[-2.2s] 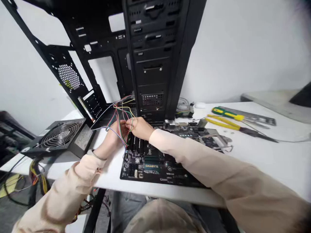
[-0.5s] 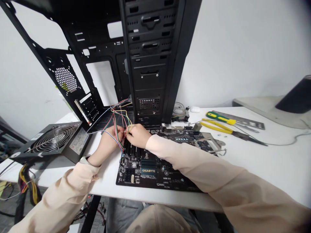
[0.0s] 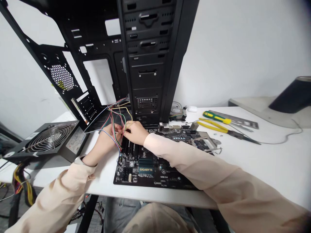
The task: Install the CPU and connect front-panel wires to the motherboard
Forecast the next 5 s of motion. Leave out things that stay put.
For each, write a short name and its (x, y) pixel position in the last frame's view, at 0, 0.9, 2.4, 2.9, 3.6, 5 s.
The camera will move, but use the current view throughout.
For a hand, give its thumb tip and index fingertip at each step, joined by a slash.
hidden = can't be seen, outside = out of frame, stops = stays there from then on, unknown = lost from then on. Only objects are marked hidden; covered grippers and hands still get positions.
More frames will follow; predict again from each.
left hand: (122, 133)/(122, 131) (120, 138)/(122, 140) unknown
right hand: (123, 132)/(123, 136) (124, 125)/(123, 112) (124, 136)/(121, 139) (124, 134)/(123, 137) (123, 133)/(122, 137) (120, 141)/(121, 144)

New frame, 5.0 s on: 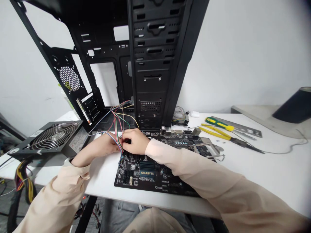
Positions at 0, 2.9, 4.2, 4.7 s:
left hand: (120, 150)/(121, 151) (120, 159)/(121, 156) (120, 159)/(121, 158) (120, 158)/(123, 155)
right hand: (122, 143)/(123, 146) (121, 151)/(124, 155) (122, 153)/(123, 153) (121, 147)/(123, 151)

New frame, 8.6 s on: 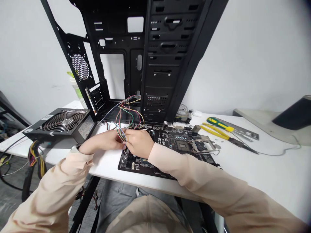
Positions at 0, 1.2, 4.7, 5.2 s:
right hand: (124, 142)/(124, 142) (123, 142)/(123, 141) (124, 138)/(123, 136) (124, 139)/(123, 137)

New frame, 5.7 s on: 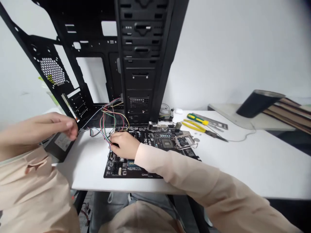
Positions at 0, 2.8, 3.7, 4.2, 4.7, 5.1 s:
multicolored front-panel wire bundle: (109, 121) (106, 127) (105, 127) (107, 125) (104, 125) (108, 124)
right hand: (109, 145)/(112, 147) (109, 151)/(112, 150) (110, 150)/(114, 150) (108, 137)/(113, 144) (108, 139)/(113, 144) (110, 144)/(106, 140)

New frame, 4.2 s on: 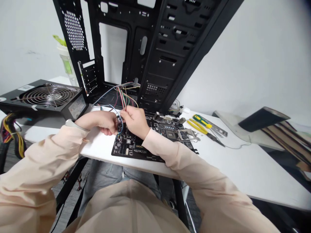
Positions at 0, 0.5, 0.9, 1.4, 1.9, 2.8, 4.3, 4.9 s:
left hand: (116, 136)/(113, 135) (116, 135)/(111, 134) (115, 128)/(107, 131) (112, 127)/(109, 133) (112, 130)/(111, 134) (112, 129)/(110, 134) (116, 142)/(111, 144) (113, 135)/(112, 141)
right hand: (118, 116)/(122, 124) (118, 117)/(122, 124) (118, 123)/(115, 118) (152, 84)/(142, 89) (175, 67)/(163, 99) (171, 65)/(170, 109) (115, 133)/(115, 137) (114, 132)/(110, 130)

